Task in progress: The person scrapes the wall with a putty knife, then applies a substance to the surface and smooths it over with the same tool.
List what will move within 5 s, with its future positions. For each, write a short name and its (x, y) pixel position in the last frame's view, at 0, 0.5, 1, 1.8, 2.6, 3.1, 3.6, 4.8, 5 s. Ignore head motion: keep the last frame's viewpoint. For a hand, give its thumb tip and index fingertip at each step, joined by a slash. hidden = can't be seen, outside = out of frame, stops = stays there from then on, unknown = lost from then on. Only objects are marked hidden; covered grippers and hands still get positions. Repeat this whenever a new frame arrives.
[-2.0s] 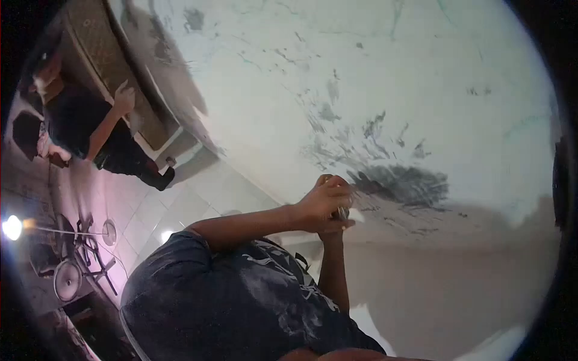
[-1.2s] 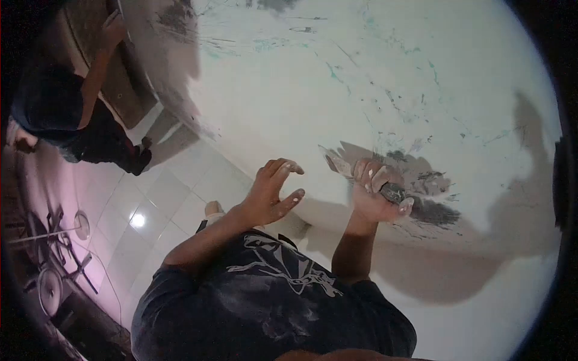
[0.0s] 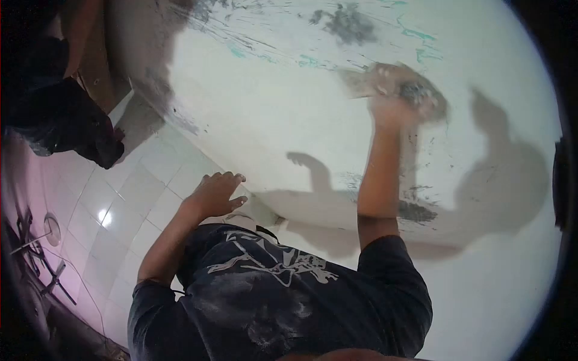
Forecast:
metal putty knife with dark handle: (381, 87) (425, 121) (371, 78) (429, 97) (396, 70) (379, 84) (386, 73) (387, 87) (369, 75)
left hand: (244, 201)/(241, 181) (240, 199)/(237, 181) (240, 199)/(238, 180) (234, 191)/(230, 173) (226, 184)/(223, 167) (227, 186)/(225, 170) (224, 188)/(222, 172) (228, 186)/(226, 170) (231, 185)/(229, 169)
right hand: (450, 162)/(413, 114) (472, 213)/(446, 163) (431, 85)/(398, 78) (465, 125)/(430, 93) (463, 95)/(428, 80) (431, 107)/(410, 92) (442, 100)/(408, 86) (444, 126)/(419, 98) (441, 135)/(411, 116)

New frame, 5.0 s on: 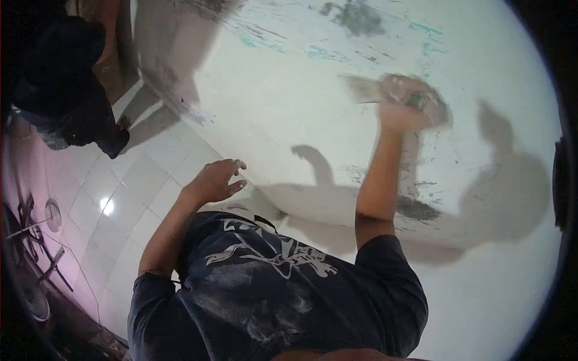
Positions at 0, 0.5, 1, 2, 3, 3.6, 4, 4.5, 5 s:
metal putty knife with dark handle: (387, 93) (428, 120) (419, 100) (380, 71) (388, 65) (362, 68) (395, 89) (407, 107) (410, 117)
left hand: (243, 184)/(242, 168) (239, 181)/(238, 166) (240, 178)/(238, 163) (232, 177)/(231, 161) (233, 173)/(230, 160) (232, 174)/(230, 160) (234, 174)/(232, 159) (233, 183)/(231, 169) (234, 180)/(231, 165)
right hand: (448, 156)/(422, 135) (459, 163)/(440, 138) (465, 147)/(439, 124) (446, 104)/(413, 80) (441, 104)/(413, 74) (406, 58)/(384, 64) (457, 95)/(425, 92) (433, 118)/(404, 106) (445, 140)/(417, 121)

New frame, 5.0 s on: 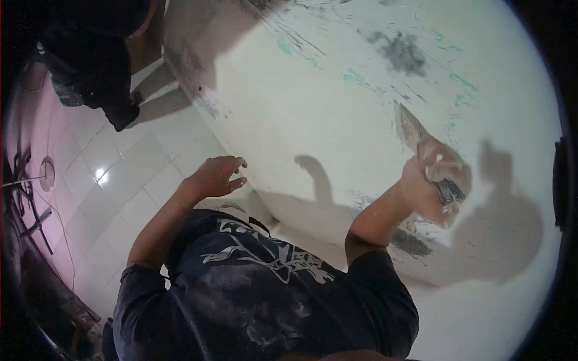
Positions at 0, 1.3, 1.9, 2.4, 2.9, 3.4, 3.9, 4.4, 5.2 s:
metal putty knife with dark handle: (426, 156) (405, 120) (417, 128) (379, 103) (410, 110) (414, 104) (409, 120) (401, 111) (395, 104)
left hand: (244, 181)/(243, 166) (245, 187)/(244, 172) (244, 186)/(245, 172) (238, 178)/(237, 163) (230, 171)/(229, 157) (170, 163)/(167, 159) (157, 188)/(154, 191) (165, 173)/(162, 173) (266, 191)/(270, 181)
right hand: (453, 182)/(431, 161) (448, 133)/(430, 130) (457, 142)/(430, 135) (427, 106)/(408, 104) (440, 121)/(421, 117) (442, 116)/(418, 110) (426, 125)/(409, 120) (434, 134)/(408, 119) (448, 118)/(423, 113)

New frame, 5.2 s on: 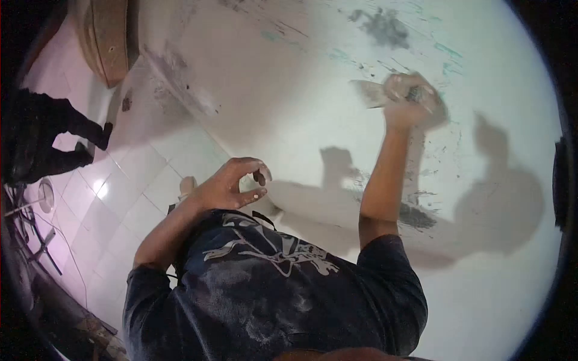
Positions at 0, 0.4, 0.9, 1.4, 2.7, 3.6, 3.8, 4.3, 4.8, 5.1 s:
metal putty knife with dark handle: (389, 94) (437, 135) (440, 150) (317, 189) (326, 251) (332, 251) (336, 240) (410, 187) (465, 217) (467, 198)
left hand: (263, 194)/(266, 183) (253, 194)/(259, 168) (254, 201)/(259, 187) (268, 216)/(266, 208) (335, 260)/(334, 240) (337, 256)/(346, 240) (338, 247)/(348, 229) (283, 194)/(288, 179) (272, 193)/(278, 178) (274, 193)/(282, 178)
right hand: (447, 106)/(419, 102) (463, 157)/(437, 140) (465, 172)/(444, 153) (316, 177)/(316, 187) (316, 249)/(316, 246) (330, 253)/(324, 243) (335, 239)/(331, 237) (442, 219)/(420, 198) (484, 272)/(470, 240) (483, 244)/(467, 214)

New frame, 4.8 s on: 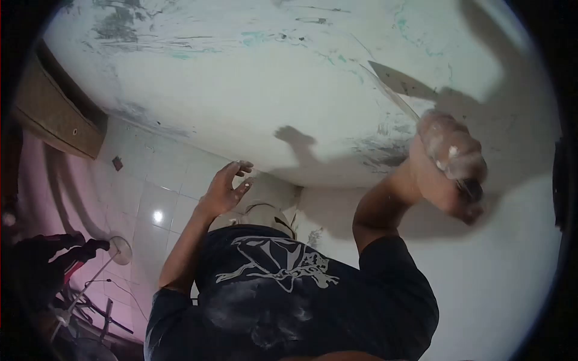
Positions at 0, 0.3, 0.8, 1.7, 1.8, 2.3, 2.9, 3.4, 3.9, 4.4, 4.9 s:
metal putty knife with dark handle: (424, 131) (415, 109) (327, 123) (322, 86) (352, 55) (380, 65) (340, 153) (342, 193) (345, 189) (322, 155) (324, 135)
left hand: (252, 180)/(251, 165) (253, 180)/(254, 164) (253, 175)/(253, 160) (339, 103)/(335, 102) (370, 71)/(350, 77) (396, 28)/(369, 52) (355, 161)/(340, 155) (358, 202)/(346, 192) (358, 199)/(358, 188) (258, 146)/(267, 132) (178, 162)/(181, 163)
right hand: (477, 189)/(444, 155) (459, 156)/(424, 128) (342, 122)/(331, 121) (318, 167)/(326, 148) (318, 168)/(321, 156) (340, 187)/(340, 184) (340, 188)/(335, 187) (329, 200)/(320, 165) (331, 197)/(343, 161) (313, 157)/(309, 152) (355, 142)/(333, 140)

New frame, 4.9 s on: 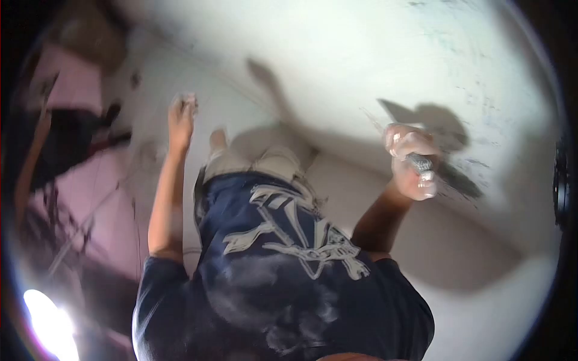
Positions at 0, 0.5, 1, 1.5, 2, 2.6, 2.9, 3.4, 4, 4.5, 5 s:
metal putty knife with dark handle: (399, 146) (490, 180) (371, 130) (351, 153) (339, 167) (336, 178) (338, 183) hidden hidden hidden hidden
left hand: (193, 100)/(197, 101) (282, 88)/(288, 80) (199, 116)/(199, 117) (192, 112)/(193, 111) (202, 130)/(198, 129) (215, 133)/(211, 132) (216, 130)/(212, 129) (231, 129)/(229, 125) (257, 101)/(261, 99) (256, 91)/(259, 88) (265, 54)/(267, 48)
right hand: (436, 183)/(404, 155) (496, 238)/(485, 196) (370, 119)/(371, 122) (319, 186)/(320, 188) (331, 148)/(332, 153) (329, 159)/(330, 164) (333, 161)/(333, 163) (325, 179)/(324, 181) (324, 185)/(322, 188) (329, 186)/(326, 190) (325, 169)/(324, 169)

